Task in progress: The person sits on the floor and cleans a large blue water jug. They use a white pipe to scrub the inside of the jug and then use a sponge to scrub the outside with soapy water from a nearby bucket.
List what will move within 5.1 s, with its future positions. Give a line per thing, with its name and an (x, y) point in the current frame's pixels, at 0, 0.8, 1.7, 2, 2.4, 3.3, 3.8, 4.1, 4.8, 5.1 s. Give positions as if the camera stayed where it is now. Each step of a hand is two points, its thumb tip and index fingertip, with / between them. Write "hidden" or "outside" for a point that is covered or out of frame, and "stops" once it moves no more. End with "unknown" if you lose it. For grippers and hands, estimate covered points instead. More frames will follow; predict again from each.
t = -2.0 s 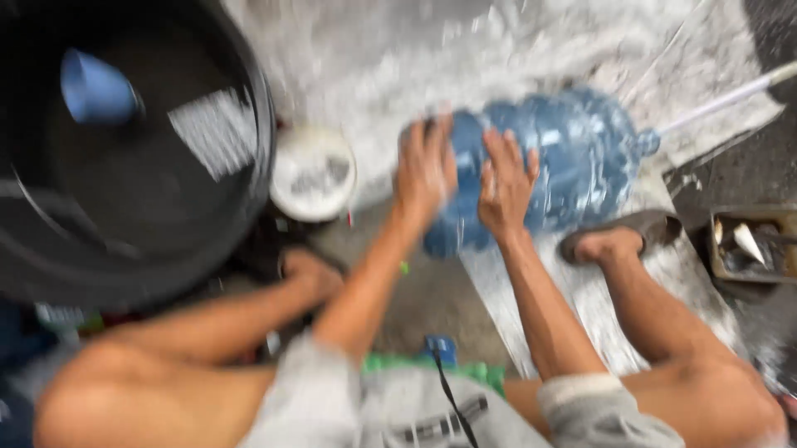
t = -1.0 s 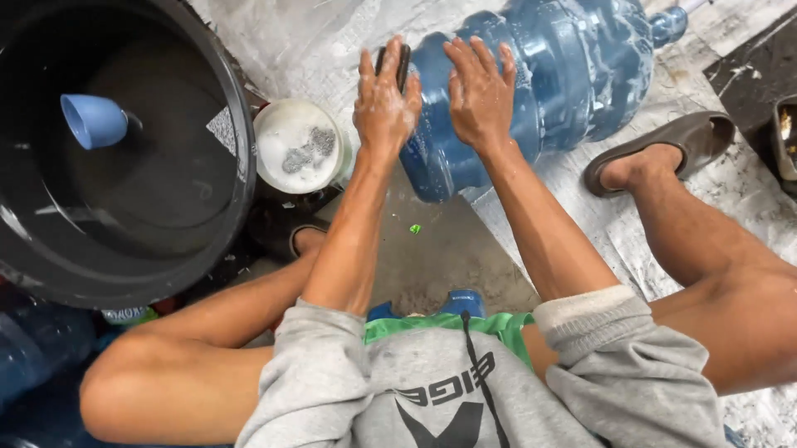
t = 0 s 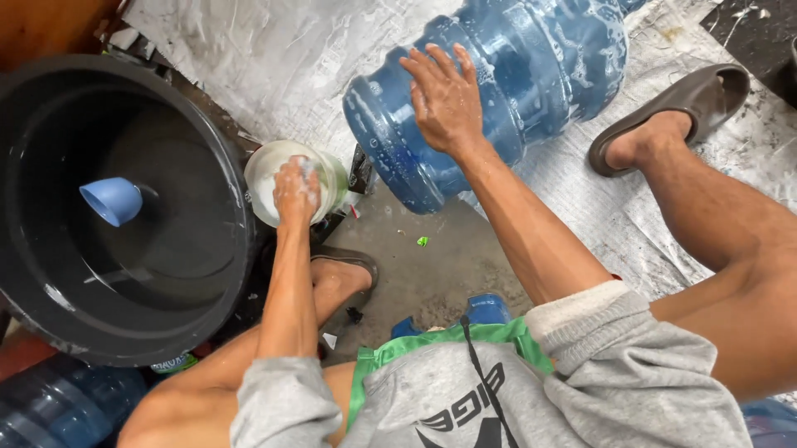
large blue water jug: (488, 90) (491, 96) (491, 86) (492, 83) (488, 87) (484, 76) (484, 85) (481, 82) (471, 85) (477, 115)
soapy grey sponge: (303, 172) (296, 183) (370, 147) (401, 145) (402, 183) (407, 186) (376, 131) (386, 138) (370, 134) (362, 100)
left hand: (308, 169)/(298, 159) (312, 169)/(274, 170) (389, 143)/(353, 125) (412, 131)/(392, 116) (412, 166)/(409, 155) (419, 175)/(409, 163) (400, 134)/(388, 123) (400, 130)/(383, 119) (385, 123)/(374, 122) (378, 86)/(360, 85)
right hand: (411, 81)/(402, 59) (411, 82)/(401, 63) (407, 76)/(397, 59) (409, 75)/(398, 58) (413, 82)/(397, 62) (406, 90)/(399, 64) (403, 87)/(397, 66) (403, 89)/(397, 66) (413, 103)/(408, 78) (429, 132)/(422, 105)

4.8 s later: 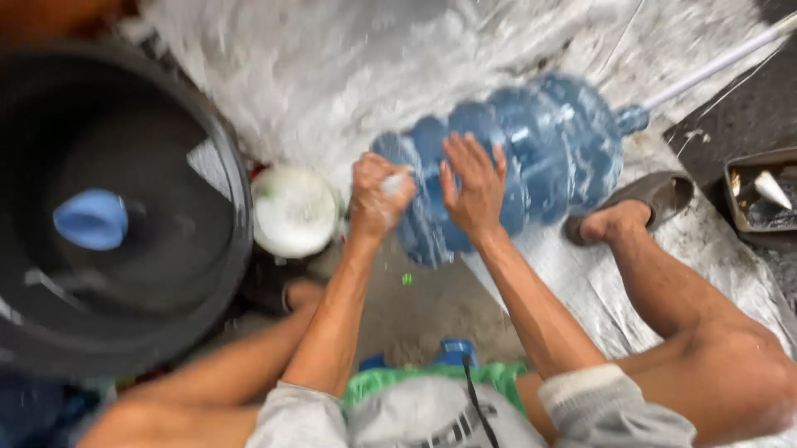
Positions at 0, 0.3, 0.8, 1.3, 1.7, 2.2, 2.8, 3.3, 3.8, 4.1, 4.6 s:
large blue water jug: (501, 167) (503, 195) (505, 198) (511, 204) (500, 208) (474, 202) (476, 204) (472, 206) (474, 205) (473, 207) (470, 217)
white pipe: (720, 62) (722, 98) (726, 110) (750, 118) (749, 138) (712, 260) (713, 248) (706, 242) (712, 244) (713, 247) (714, 250)
soapy grey sponge: (394, 183) (383, 144) (395, 151) (452, 186) (451, 189) (530, 213) (527, 228) (524, 227) (526, 219) (527, 212) (513, 264)
left hand: (411, 176)/(400, 173) (401, 136)/(382, 130) (405, 153)/(396, 156) (471, 183)/(457, 177) (465, 192)/(455, 176) (550, 210)/(530, 205) (532, 238)/(530, 213) (529, 241)/(526, 222) (526, 243)/(527, 224) (527, 238)/(528, 221) (522, 262)/(526, 246)
right hand: (445, 168)/(446, 146) (455, 198)/(456, 174) (473, 246)/(479, 223) (495, 220)/(497, 202) (590, 177)/(625, 169) (560, 220)/(606, 213) (562, 220)/(604, 203) (562, 226)/(603, 209) (561, 229)/(600, 212) stops

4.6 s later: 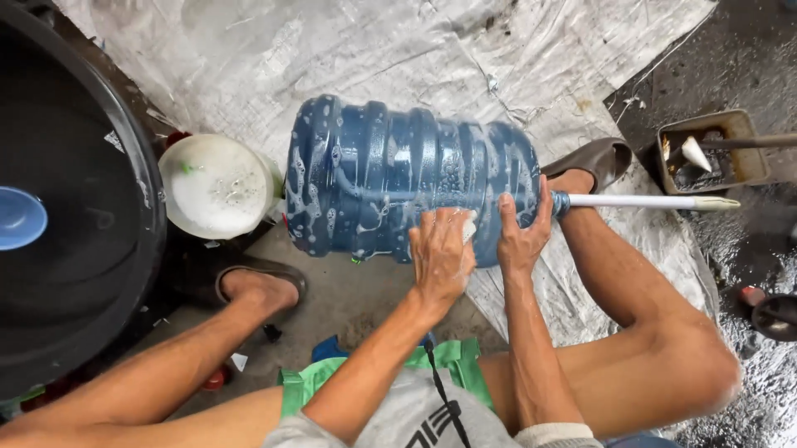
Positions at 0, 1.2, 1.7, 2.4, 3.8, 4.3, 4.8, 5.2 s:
large blue water jug: (413, 182) (412, 168) (413, 160) (412, 128) (438, 122) (465, 128) (469, 145) (469, 162)
white pipe: (653, 202) (647, 207) (645, 197) (628, 174) (654, 188) (664, 17) (655, 39) (639, 34)
dark scrubbing pad: hidden hidden hidden (293, 165) (299, 127) (367, 189) (335, 103) (338, 140)
soapy grey sponge: (461, 229) (468, 192) (431, 253) (213, 181) stops
left hand: (468, 227)/(471, 209) (470, 210)/(467, 201) (432, 260)/(433, 249) (321, 202)/(301, 181) (312, 155)/(284, 98) (376, 194)/(349, 153) (358, 131)/(347, 102) (360, 158)/(353, 123)
right hand: (502, 193)/(544, 173) (503, 191)/(542, 175) (507, 157)/(545, 146) (465, 113)/(486, 80) (483, 98)/(464, 68) (395, 142)/(408, 107) (413, 176)/(424, 140) (438, 223)/(451, 182)

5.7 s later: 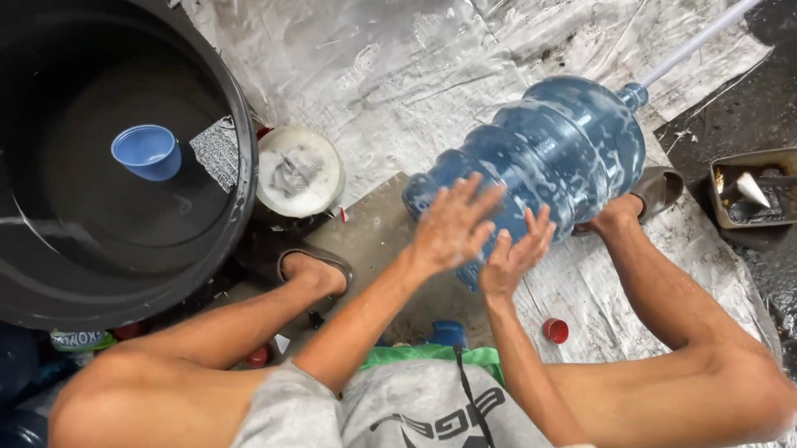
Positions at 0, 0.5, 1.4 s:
white pipe: (700, 41) (691, 58) (632, 19)
dark scrubbing pad: (471, 207) (448, 151) (405, 202)
left hand: (488, 216)/(499, 175) (465, 170)/(467, 144) (414, 203)/(408, 179)
right hand: (508, 234)/(529, 209) (517, 249)/(538, 226) (580, 244)/(557, 230)

